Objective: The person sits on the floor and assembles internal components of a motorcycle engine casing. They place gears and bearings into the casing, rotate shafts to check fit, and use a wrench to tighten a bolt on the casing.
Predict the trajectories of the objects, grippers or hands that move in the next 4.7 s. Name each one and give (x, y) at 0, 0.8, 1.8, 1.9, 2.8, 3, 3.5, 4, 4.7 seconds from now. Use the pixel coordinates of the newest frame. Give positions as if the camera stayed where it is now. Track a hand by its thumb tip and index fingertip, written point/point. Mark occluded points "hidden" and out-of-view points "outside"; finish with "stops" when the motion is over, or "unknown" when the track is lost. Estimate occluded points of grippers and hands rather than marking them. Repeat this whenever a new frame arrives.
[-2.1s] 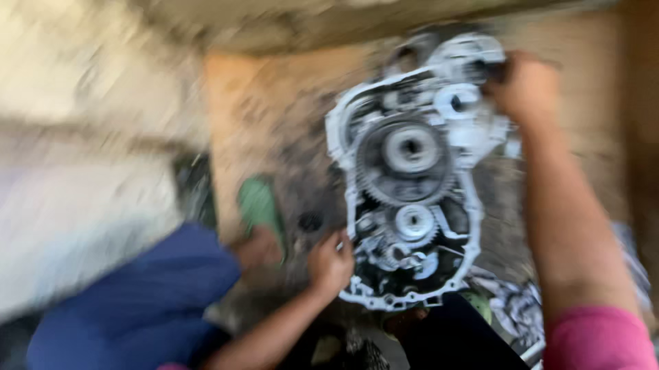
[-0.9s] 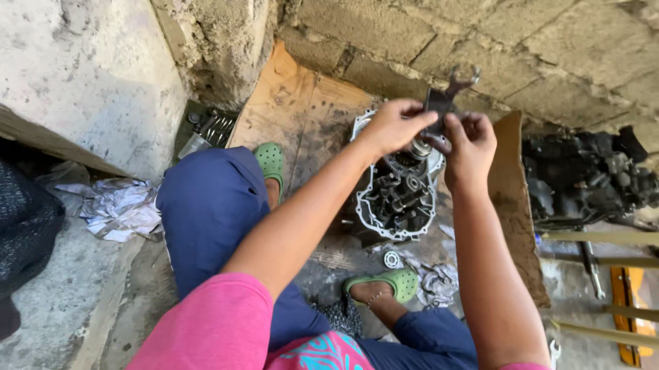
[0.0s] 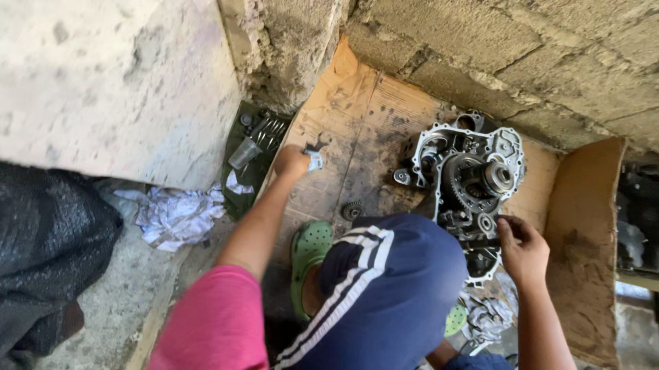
small steel gear: (352, 211) (361, 215) (431, 90) (505, 99) (497, 173) (487, 173) (485, 167) (485, 163) (471, 163)
left hand: (317, 153)/(305, 154) (362, 232)/(373, 201) (439, 103)/(436, 89) (532, 110)/(534, 89) (511, 167)/(505, 170) (502, 164)/(501, 164) (501, 162)/(499, 157) (499, 156)/(490, 149) (489, 175)/(497, 160)
right hand: (502, 224)/(505, 220) (496, 226)/(492, 235) (568, 243)/(552, 229) (569, 250)/(556, 236) (531, 171)/(530, 166) (527, 169)/(523, 168) (524, 169)/(526, 166) (526, 165)/(523, 168) (572, 202)/(557, 197)

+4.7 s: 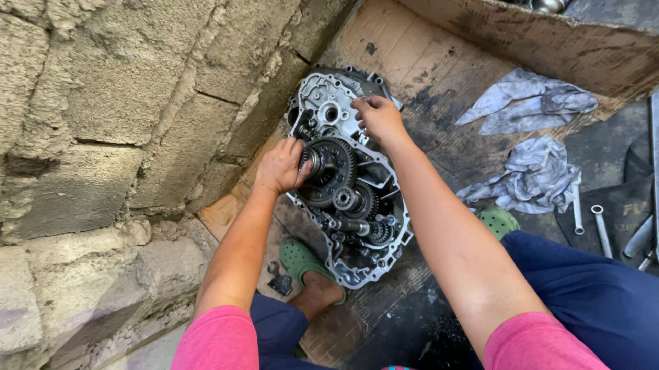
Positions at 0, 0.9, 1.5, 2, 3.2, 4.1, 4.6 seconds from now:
small steel gear: (307, 161) (292, 161) (292, 161) (292, 158) (297, 160) (274, 140) (292, 159)
left hand: (311, 162)/(301, 146) (302, 167)/(289, 151) (284, 154)/(288, 153) (302, 173)/(292, 161) (297, 178)/(296, 147) (288, 154)/(281, 134) (280, 151)/(293, 151)
right hand: (348, 94)/(346, 101) (351, 84)/(345, 92) (307, 132)/(314, 128) (297, 156)/(305, 151) (314, 116)/(318, 120) (312, 116)/(313, 119) (287, 143)/(292, 144)

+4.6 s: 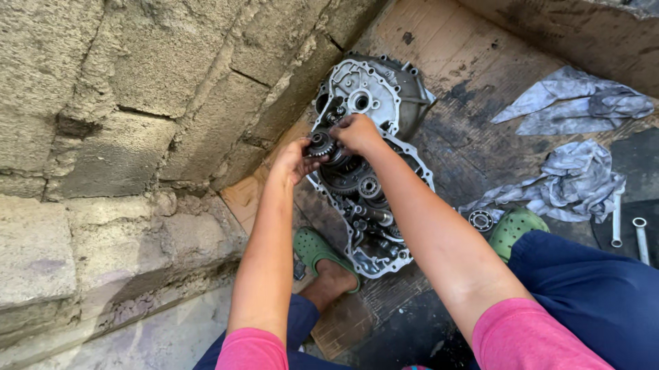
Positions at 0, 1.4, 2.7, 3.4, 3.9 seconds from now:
small steel gear: (320, 144) (322, 147) (336, 190) (341, 183) (320, 132)
left hand: (310, 135)/(322, 136) (322, 143)/(313, 138) (331, 186)/(322, 169) (292, 228)/(288, 202) (197, 211)/(196, 195)
right hand: (318, 126)/(323, 128) (345, 99)/(342, 105) (322, 154)/(302, 155) (349, 182)/(347, 155) (329, 158)/(321, 124)

